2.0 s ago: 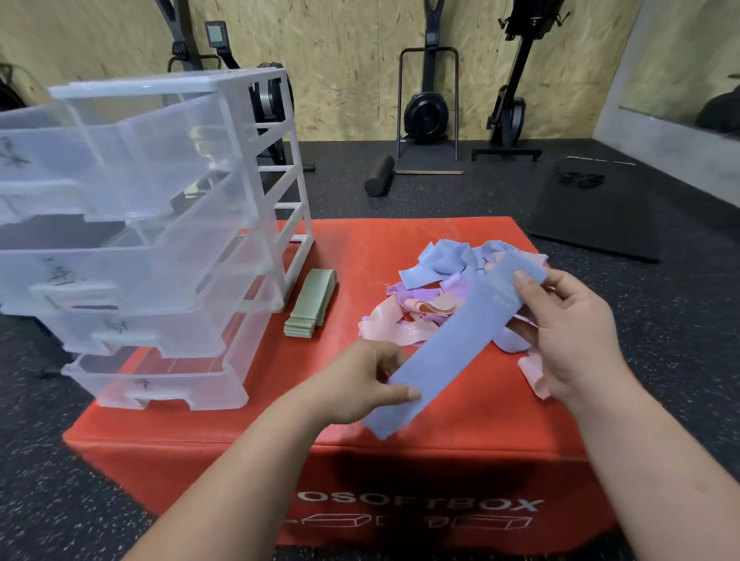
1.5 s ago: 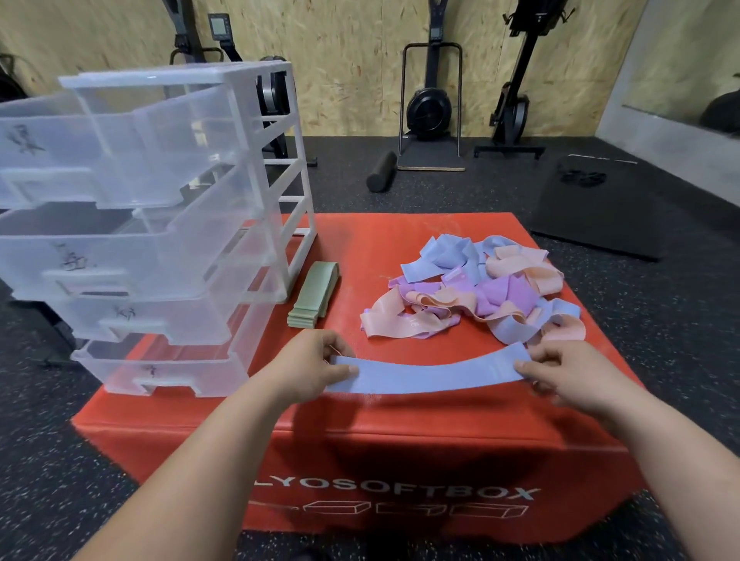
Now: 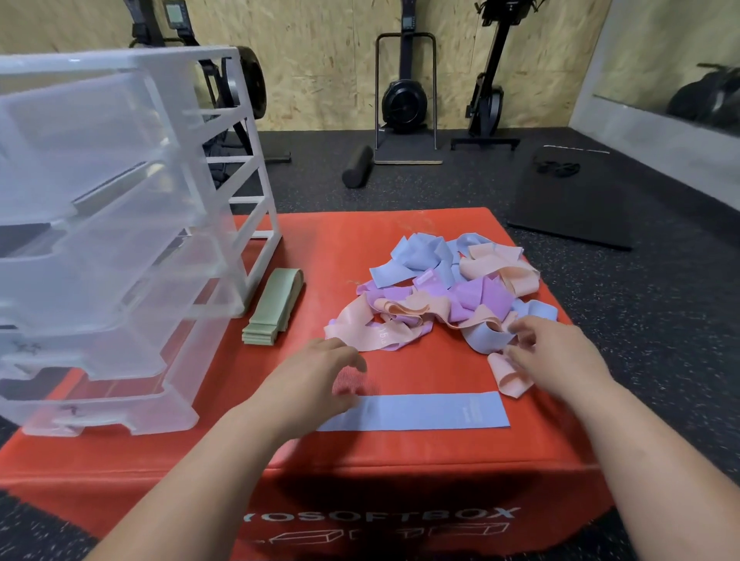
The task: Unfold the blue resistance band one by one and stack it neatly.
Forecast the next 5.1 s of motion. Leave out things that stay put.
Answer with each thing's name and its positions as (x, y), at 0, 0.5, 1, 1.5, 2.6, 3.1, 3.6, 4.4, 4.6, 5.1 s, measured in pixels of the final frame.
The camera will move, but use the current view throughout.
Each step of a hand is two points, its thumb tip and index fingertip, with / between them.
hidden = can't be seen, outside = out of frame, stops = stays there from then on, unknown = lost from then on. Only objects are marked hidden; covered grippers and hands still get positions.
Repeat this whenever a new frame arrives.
blue resistance band: (499, 330) (492, 267) (483, 244) (447, 273) (408, 286) (404, 302) (405, 297) (400, 296) (399, 295) (402, 325)
left hand: (359, 396)/(366, 366) (378, 334)/(382, 316) (388, 314)/(394, 299) (415, 302)/(418, 275) (352, 264)/(361, 262) (324, 284)/(332, 284) (316, 295)/(323, 296) (307, 297)/(315, 298) (307, 295)/(313, 296) (332, 295)/(340, 296)
right hand: (511, 352)/(508, 335) (514, 276)/(500, 261) (525, 243)/(528, 216) (473, 262)/(475, 244) (442, 330)/(453, 325) (468, 345)/(472, 323) (498, 306)/(485, 293) (503, 299)/(498, 291) (503, 294)/(498, 289) (493, 295)/(486, 297)

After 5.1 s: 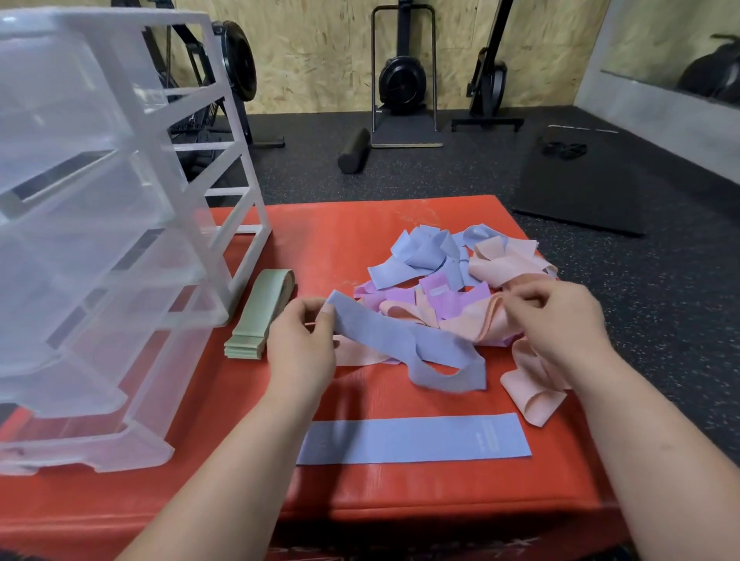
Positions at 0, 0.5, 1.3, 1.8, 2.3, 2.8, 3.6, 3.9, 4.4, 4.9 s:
blue resistance band: (407, 344) (400, 346) (386, 346) (405, 430) (408, 433) (407, 436) stops
blue resistance band: hidden hidden hidden hidden hidden hidden (397, 264) (397, 264) (410, 241) (450, 291)
left hand: (325, 304)/(334, 306) (320, 291)/(332, 292) (275, 333)/(282, 331) (277, 434)/(274, 441) (288, 422)/(278, 413) (301, 466)/(315, 405) (350, 369)/(340, 331) (352, 337)/(341, 305) (349, 317)/(342, 292) (355, 329)/(356, 305)
right hand: (510, 302)/(503, 304) (441, 345)/(445, 328) (494, 348)/(492, 336) (527, 417)/(515, 402) (521, 428)/(526, 412) (517, 464)/(491, 411) (430, 348)/(427, 322) (363, 297)/(369, 278) (400, 258)/(391, 254) (480, 295)/(484, 271)

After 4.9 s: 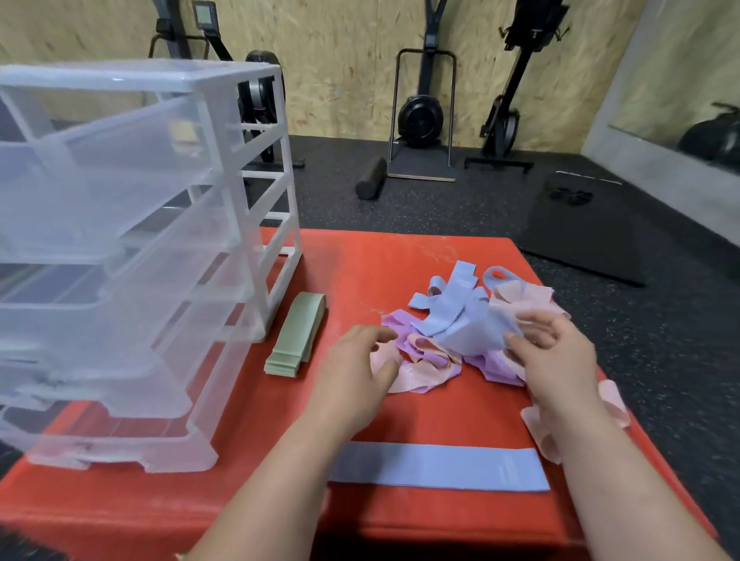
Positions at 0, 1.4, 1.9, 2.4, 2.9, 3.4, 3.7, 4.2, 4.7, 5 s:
blue resistance band: (476, 330) (484, 335) (471, 387) (443, 424) (431, 459) (432, 459) (431, 457) (432, 466) stops
left hand: (395, 358)/(396, 336) (429, 367)/(427, 367) (420, 423)/(417, 397) (340, 421)/(334, 406) (326, 441)/(334, 426) (342, 489)/(358, 425) (341, 482)/(355, 429) (360, 462)/(360, 408) (375, 385)/(374, 352) (378, 375)/(376, 348)
right hand: (509, 338)/(514, 317) (545, 305)/(538, 304) (560, 347)/(550, 349) (548, 427)/(559, 451) (531, 475)/(568, 486) (541, 507)/(518, 446) (540, 500)/(520, 448) (520, 470)/(511, 427) (425, 335)/(431, 327) (419, 333)/(418, 329)

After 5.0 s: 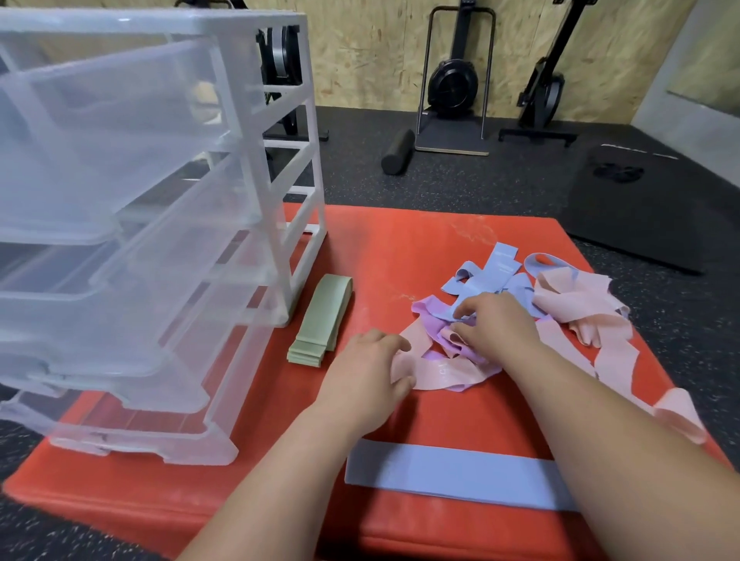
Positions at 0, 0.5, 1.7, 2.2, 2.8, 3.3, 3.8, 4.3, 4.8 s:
blue resistance band: (472, 291) (486, 335) (437, 353) (473, 398) (472, 470) (472, 474) (469, 470) (470, 472) (474, 476)
left hand: (411, 372)/(409, 340) (436, 355)/(436, 360) (361, 347)/(372, 335) (354, 382)/(354, 363) (348, 449)/(361, 422) (374, 460)/(376, 408) (375, 494)/(391, 427) (377, 492)/(393, 426) (413, 406)/(417, 357)
right hand: (456, 325)/(455, 320) (499, 338)/(496, 337) (498, 375)/(499, 368) (565, 406)/(566, 395) (581, 465)/(580, 445) (570, 478)/(572, 443) (580, 519)/(557, 452) (582, 519)/(559, 449) (512, 364)/(507, 333)

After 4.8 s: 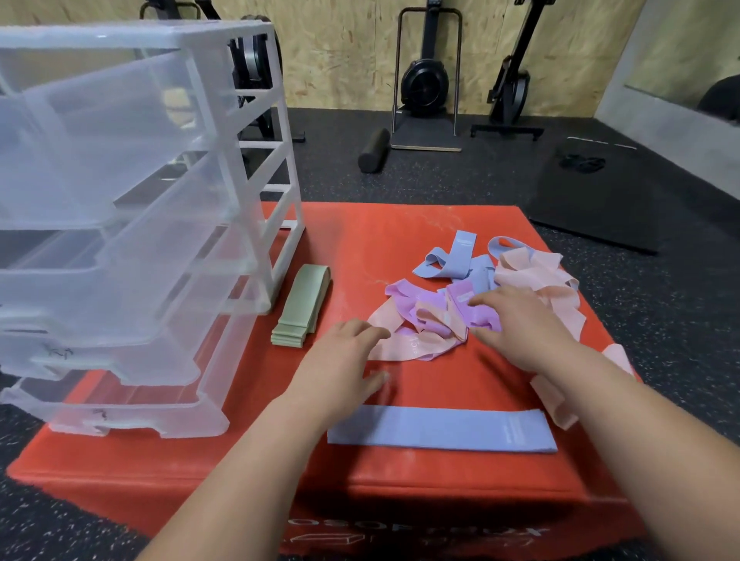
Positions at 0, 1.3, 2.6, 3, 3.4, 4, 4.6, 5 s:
blue resistance band: (460, 253) (454, 300) (435, 328) (444, 361) (444, 409) (442, 426) (447, 428) (446, 430)
left hand: (385, 372)/(388, 330) (412, 334)/(410, 307) (366, 316)/(366, 326) (345, 344)/(348, 343) (342, 388)/(343, 384) (342, 402)/(339, 379) (363, 442)/(375, 385) (379, 442)/(379, 383)
right hand: (472, 331)/(468, 305) (480, 304)/(480, 308) (499, 338)/(497, 331) (539, 361)/(536, 348) (544, 404)/(546, 388) (533, 424)/(530, 404) (534, 458)/(513, 406) (524, 451)/(510, 397)

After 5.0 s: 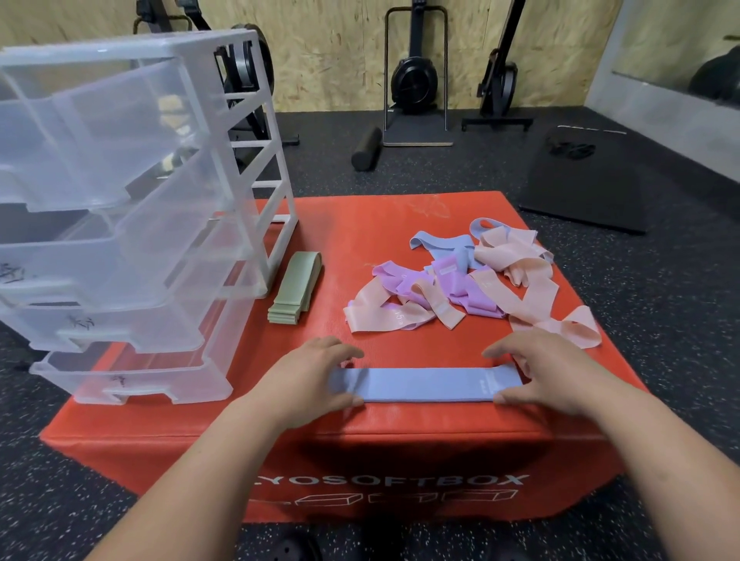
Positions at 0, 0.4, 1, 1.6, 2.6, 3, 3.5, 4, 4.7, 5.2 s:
blue resistance band: (425, 384) (440, 385) (440, 385) (440, 385) (440, 385) (440, 385) (440, 385) (440, 385) hidden hidden
blue resistance band: (441, 243) (441, 243) (427, 238) (433, 231) (453, 337) (455, 357) (449, 354) (424, 356) (422, 379) (420, 383)
left hand: (365, 396)/(364, 347) (386, 343)/(381, 308) (385, 305)/(381, 281) (393, 287)/(388, 265) (443, 332)/(436, 333) (425, 406)/(421, 392) (357, 390)/(354, 384) (322, 355)/(322, 339) (324, 362)/(331, 350) (342, 376)/(342, 337)
right hand: (495, 398)/(483, 354) (463, 317)/(461, 294) (409, 260)/(417, 247) (443, 210)/(437, 203) (477, 301)/(468, 294) (505, 292)/(493, 290) (525, 321)/(524, 318) (511, 351)/(514, 351) (509, 382)/(518, 372) (501, 392)/(501, 352)

